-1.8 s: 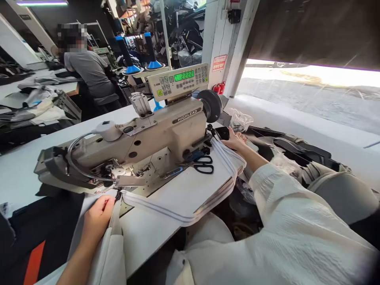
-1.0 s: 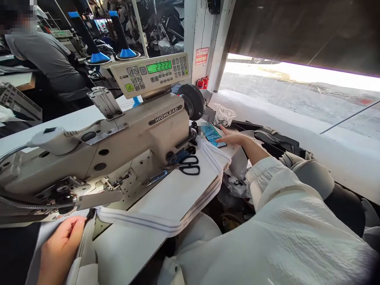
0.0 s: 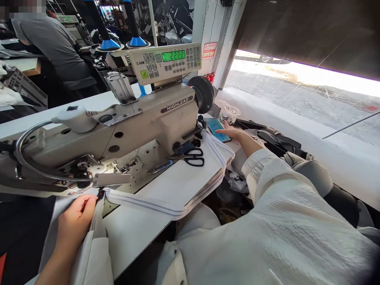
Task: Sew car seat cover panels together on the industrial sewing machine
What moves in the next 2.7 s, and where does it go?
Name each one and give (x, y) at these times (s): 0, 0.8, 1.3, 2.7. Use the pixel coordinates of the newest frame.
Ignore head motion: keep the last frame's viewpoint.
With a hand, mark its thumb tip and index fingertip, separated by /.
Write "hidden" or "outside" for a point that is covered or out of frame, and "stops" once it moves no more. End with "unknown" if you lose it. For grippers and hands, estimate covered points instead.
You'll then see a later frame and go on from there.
black and gray car seat cover with white lining: (50, 237) (45, 237) (45, 240) (41, 244)
right hand: (216, 131)/(224, 120) (220, 130)/(227, 120) (220, 133)/(227, 119) (223, 128)/(224, 126)

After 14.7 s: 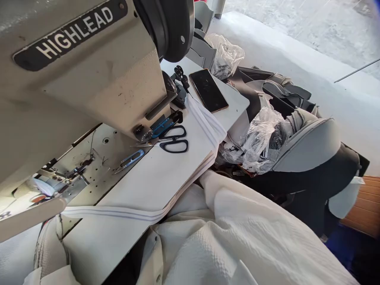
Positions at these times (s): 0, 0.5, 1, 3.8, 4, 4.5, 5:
white fabric strip with blue stripes: (116, 213) (113, 212) (83, 250) (74, 220) (74, 220) (93, 230) (103, 222)

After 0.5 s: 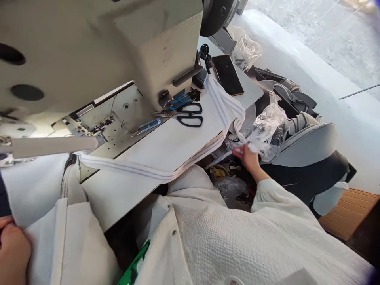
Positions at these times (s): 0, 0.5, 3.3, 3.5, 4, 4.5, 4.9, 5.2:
white fabric strip with blue stripes: (131, 169) (136, 168) (96, 170) (96, 170) (112, 182) (118, 179) (122, 177) (122, 177)
right hand: (244, 138)/(238, 144) (249, 151)/(245, 157) (63, 186)/(72, 199) unknown

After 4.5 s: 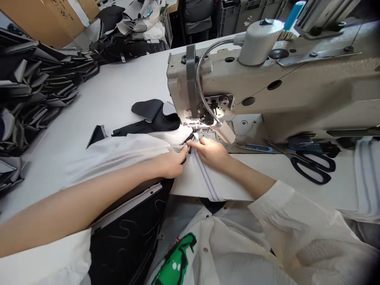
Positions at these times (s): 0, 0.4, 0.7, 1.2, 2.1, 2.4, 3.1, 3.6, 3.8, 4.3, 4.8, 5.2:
black and gray car seat cover with white lining: (134, 174) (137, 177) (137, 174) (138, 172) (142, 168) (144, 165) (150, 168) (152, 158) (148, 161) (148, 165) (151, 156) (141, 172)
white fabric strip with blue stripes: (203, 173) (206, 173) (206, 173) (207, 177) (208, 176) (210, 177) (209, 177) (213, 176) (210, 174) (211, 176) (211, 174) (214, 187)
left hand: (178, 166)/(185, 146) (184, 169)/(191, 148) (187, 170)/(192, 148) (187, 170)/(193, 148) (186, 164)/(192, 146) (191, 152)/(196, 138) (192, 159)/(195, 145) (193, 146)/(196, 140) (193, 152)/(194, 141) (193, 150)/(195, 149) (194, 140)/(195, 145) (173, 157)/(170, 154)
right hand: (202, 149)/(190, 143) (202, 141)/(199, 141) (201, 141)/(199, 141) (200, 146)/(193, 138) (199, 143)/(195, 139) (199, 141)/(194, 135) (199, 143)/(194, 140) (202, 140)/(198, 136) (202, 141)/(199, 139) (198, 143)/(194, 140) (203, 140)/(196, 136) (188, 173)/(189, 175)

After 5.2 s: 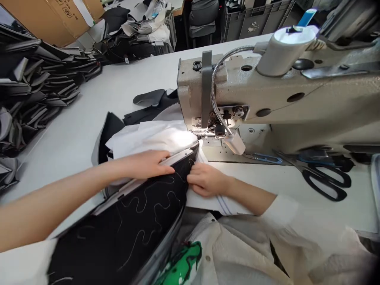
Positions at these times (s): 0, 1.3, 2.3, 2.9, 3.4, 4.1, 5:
black and gray car seat cover with white lining: (142, 182) (152, 165) (156, 164) (155, 165) (156, 167) (156, 147) (154, 155)
white fabric strip with blue stripes: (220, 199) (213, 188) (213, 188) (220, 187) (219, 189) (225, 189) (225, 195)
left hand: (178, 167)/(173, 162) (196, 161)/(200, 160) (193, 154)/(195, 154) (194, 151)/(194, 149) (193, 155)/(195, 153) (196, 146)/(197, 146) (197, 146)/(196, 147)
right hand: (192, 183)/(193, 186) (211, 153)/(203, 155) (202, 150)/(203, 149) (203, 144)/(202, 147) (201, 150)/(197, 148) (206, 149)/(200, 142) (204, 151)/(200, 142)

